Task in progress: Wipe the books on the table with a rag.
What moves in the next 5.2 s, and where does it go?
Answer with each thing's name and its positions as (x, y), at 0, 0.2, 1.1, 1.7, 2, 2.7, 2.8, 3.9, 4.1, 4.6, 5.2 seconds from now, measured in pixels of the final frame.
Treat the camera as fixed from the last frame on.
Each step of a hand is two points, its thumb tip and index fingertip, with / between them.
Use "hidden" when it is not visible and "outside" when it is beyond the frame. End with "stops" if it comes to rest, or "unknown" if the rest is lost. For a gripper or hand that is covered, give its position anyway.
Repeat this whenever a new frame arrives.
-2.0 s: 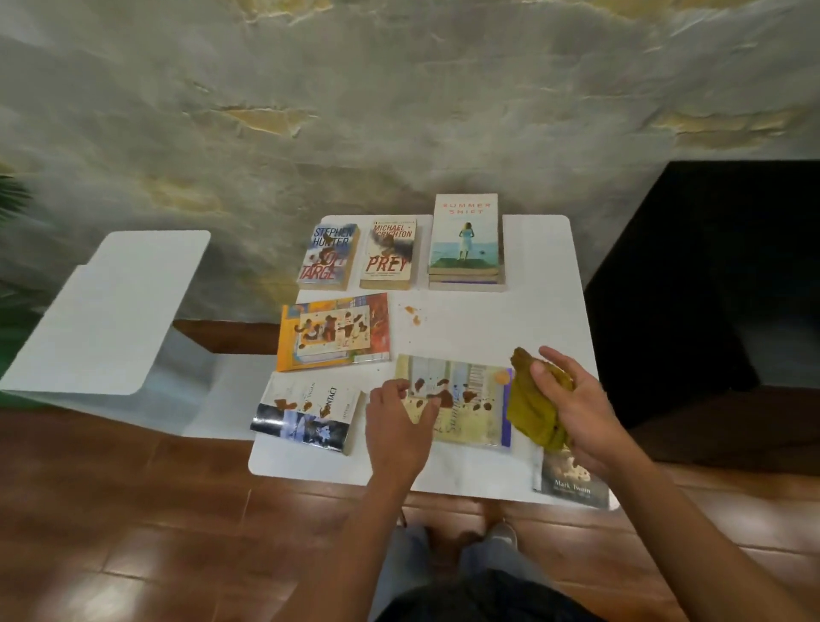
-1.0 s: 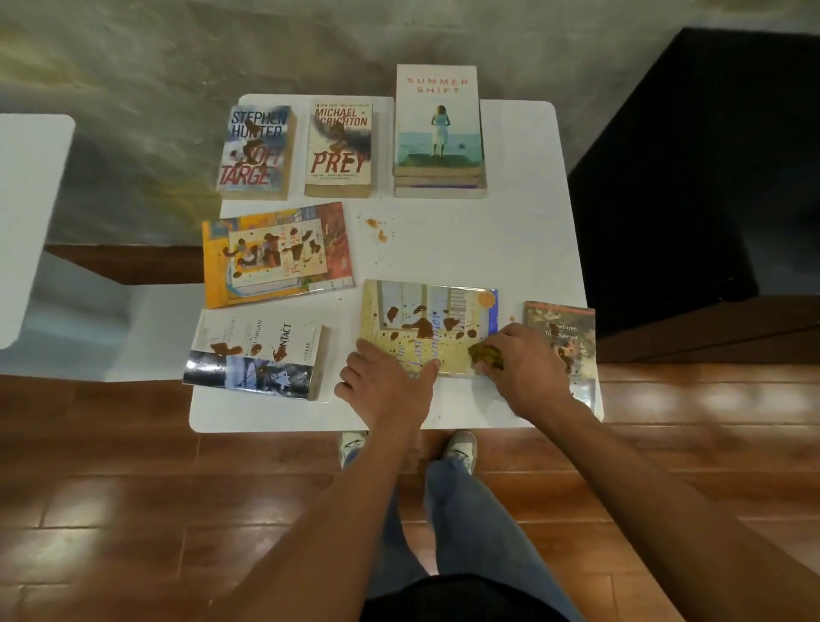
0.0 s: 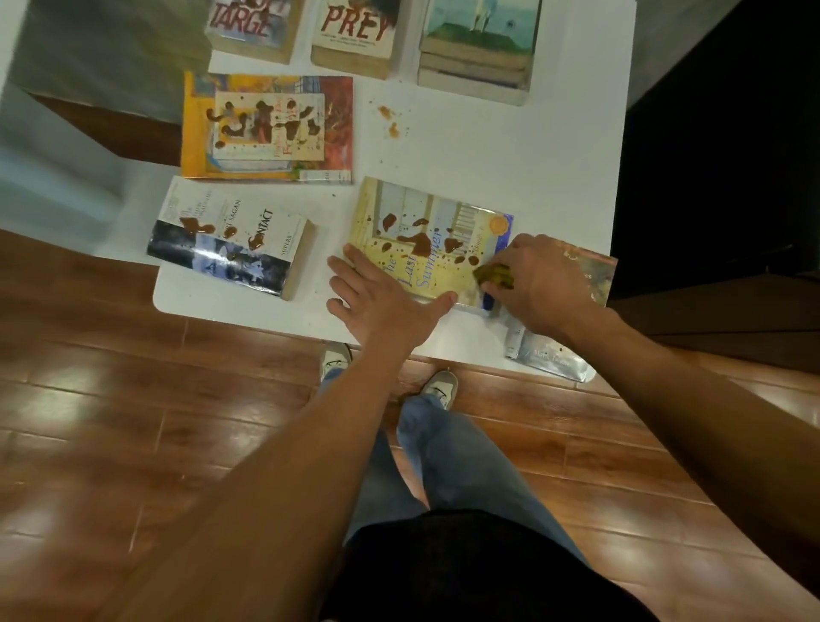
olive-yellow rag: (495, 274) (500, 259) (493, 259) (492, 235) (491, 238) (503, 233) (493, 240) (465, 279) (416, 271) (456, 282) (469, 282)
left hand: (452, 294)/(342, 249) (454, 293)/(344, 247) (453, 293)/(344, 247) (451, 290)/(345, 245) (449, 293)/(344, 247) (453, 290)/(344, 245) (452, 292)/(345, 245) (386, 315)/(352, 248) (378, 325)/(352, 254) (367, 324)/(352, 249) (369, 308)/(350, 243)
right hand: (484, 277)/(489, 262) (489, 260)/(500, 248) (482, 263)/(497, 255) (490, 237)/(502, 230) (486, 243)/(493, 238) (492, 239)/(500, 232) (486, 241)/(493, 234) (451, 280)/(465, 289) (408, 268)/(427, 274) (445, 285)/(460, 291) (460, 287)/(476, 288)

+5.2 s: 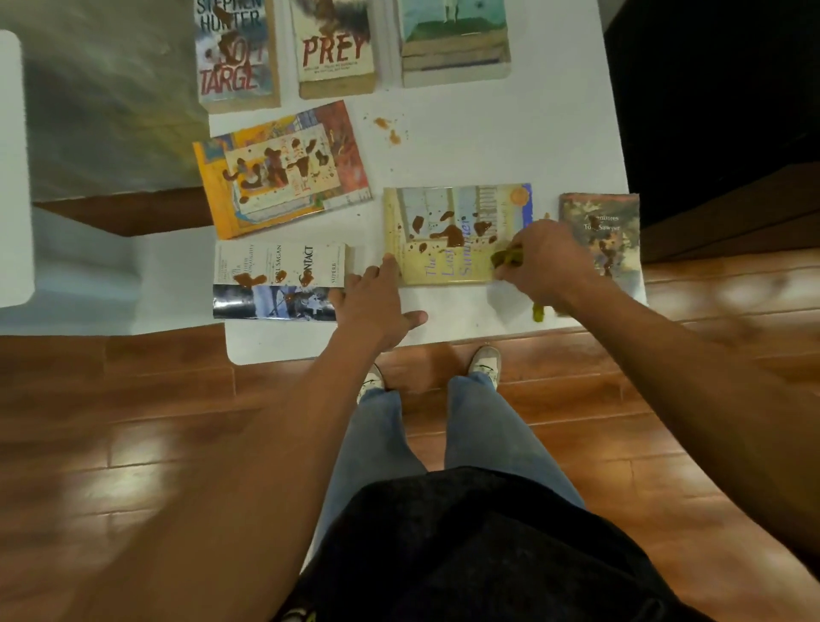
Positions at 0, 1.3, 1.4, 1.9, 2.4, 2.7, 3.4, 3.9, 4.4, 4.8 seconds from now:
olive-yellow rag: (509, 258) (514, 221) (511, 237) (507, 218) (507, 212) (505, 209) (495, 229) (496, 208) (488, 229) (490, 221)
left hand: (425, 309)/(388, 255) (470, 288)/(386, 249) (470, 291)/(387, 249) (459, 307)/(393, 258) (457, 306)/(396, 257) (453, 308)/(398, 258) (454, 319)/(398, 257) stops
right hand: (502, 265)/(517, 261) (509, 230)/(515, 219) (506, 246)/(507, 232) (502, 229)/(509, 218) (502, 220)/(508, 213) (500, 217)/(504, 210) (488, 236)/(484, 227) (487, 220)/(488, 211) (480, 246)/(475, 235) (481, 237)/(481, 224)

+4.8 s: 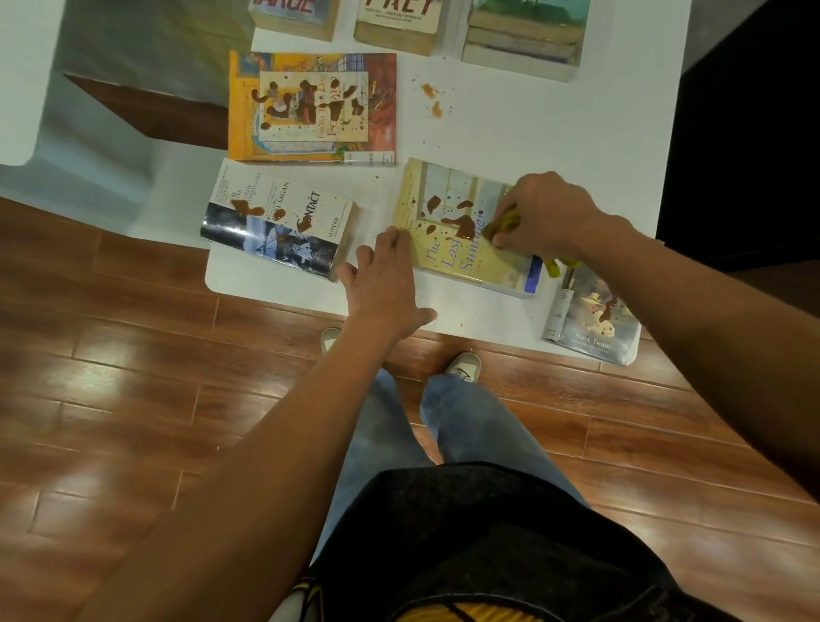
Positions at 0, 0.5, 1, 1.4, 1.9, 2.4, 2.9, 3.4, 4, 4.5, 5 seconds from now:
olive-yellow rag: (505, 223) (478, 255) (437, 248) (494, 261) (456, 246) (425, 244) (450, 248) (460, 250) (506, 245) (506, 219) (504, 209)
left hand: (435, 311)/(403, 233) (431, 312)/(402, 231) (418, 306)/(402, 231) (417, 301)/(403, 224) (416, 279)/(386, 217) (412, 291)/(388, 229) (414, 293)/(391, 228) (412, 292)/(390, 228) (446, 306)/(447, 245) (454, 319)/(452, 256) (450, 320)/(453, 255)
right hand: (491, 236)/(496, 224) (467, 265)/(478, 254) (432, 253)/(443, 247) (481, 275)/(489, 264) (447, 254)/(461, 241) (419, 249)/(433, 244) (442, 253)/(455, 243) (446, 258)/(458, 252) (494, 251)/(500, 245) (495, 221)/(504, 217) (492, 217)/(499, 211)

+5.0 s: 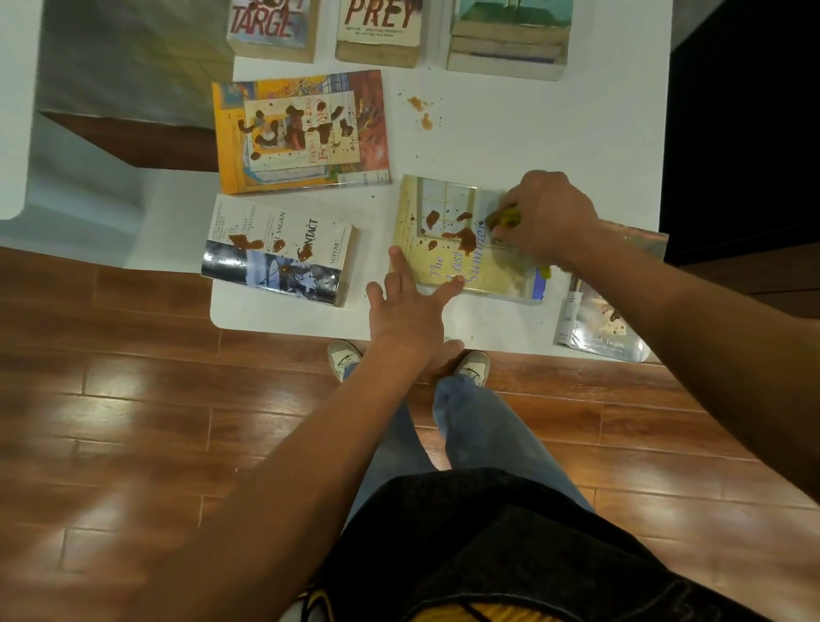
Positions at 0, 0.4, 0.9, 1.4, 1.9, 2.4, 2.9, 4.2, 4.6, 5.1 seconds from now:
olive-yellow rag: (505, 218) (491, 227) (496, 217) (487, 227) stops
right hand: (493, 227)/(499, 219) (484, 238)/(487, 228) (488, 219)/(493, 214) (475, 223)/(476, 219) (482, 222)/(484, 221) (486, 223)/(490, 221) (483, 227)/(487, 224) (489, 224)/(492, 223) stops

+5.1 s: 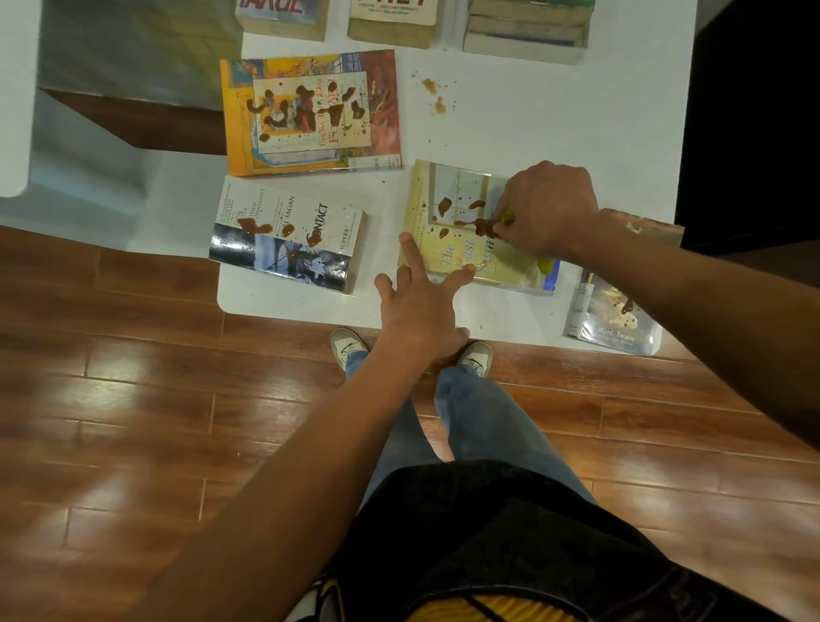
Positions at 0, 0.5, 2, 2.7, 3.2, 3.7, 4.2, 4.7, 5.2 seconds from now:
olive-yellow rag: (505, 218) (507, 216) (516, 212) (548, 217) (531, 194) (501, 217) (493, 215) (498, 212) (506, 209)
right hand: (502, 215)/(509, 214) (496, 215)/(506, 211) (496, 233)/(507, 209) (542, 150)/(545, 203) (504, 197)/(513, 189) (493, 219)/(493, 215) (489, 211)/(494, 215) (495, 208)/(494, 211) (503, 205)/(502, 208)

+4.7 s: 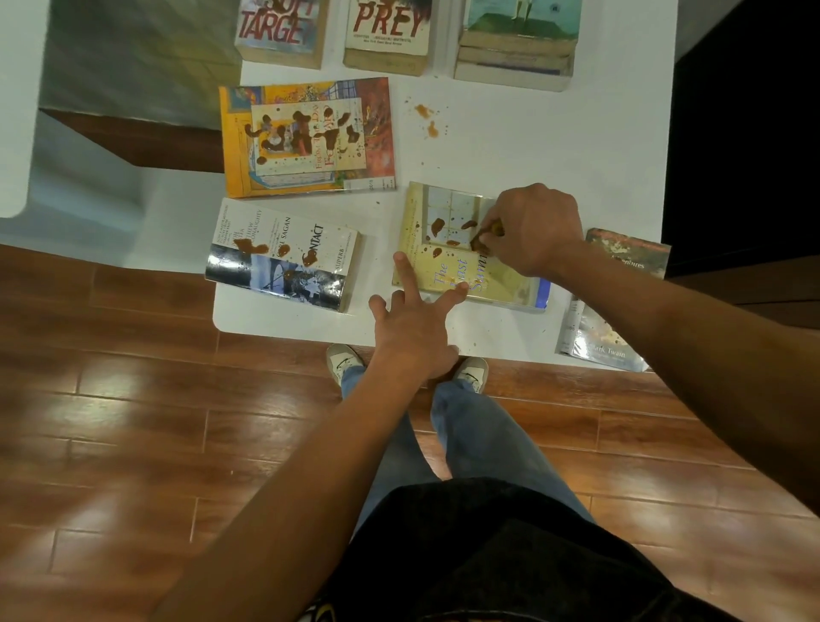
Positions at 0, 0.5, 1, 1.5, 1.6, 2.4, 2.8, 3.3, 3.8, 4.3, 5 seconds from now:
olive-yellow rag: (489, 232) (498, 229) (494, 230) (485, 230) (482, 238) (478, 220) (475, 226) (473, 230) (471, 228) (481, 230) (466, 238)
right hand: (487, 229)/(486, 231) (494, 226)/(493, 228) (488, 230)/(487, 230) (485, 226)/(491, 226) (478, 237)/(483, 236) (478, 218)/(481, 221) (473, 220)/(471, 224) (471, 226)/(471, 226) (473, 223)/(478, 229) (482, 228)/(480, 231) (467, 233)/(466, 236)

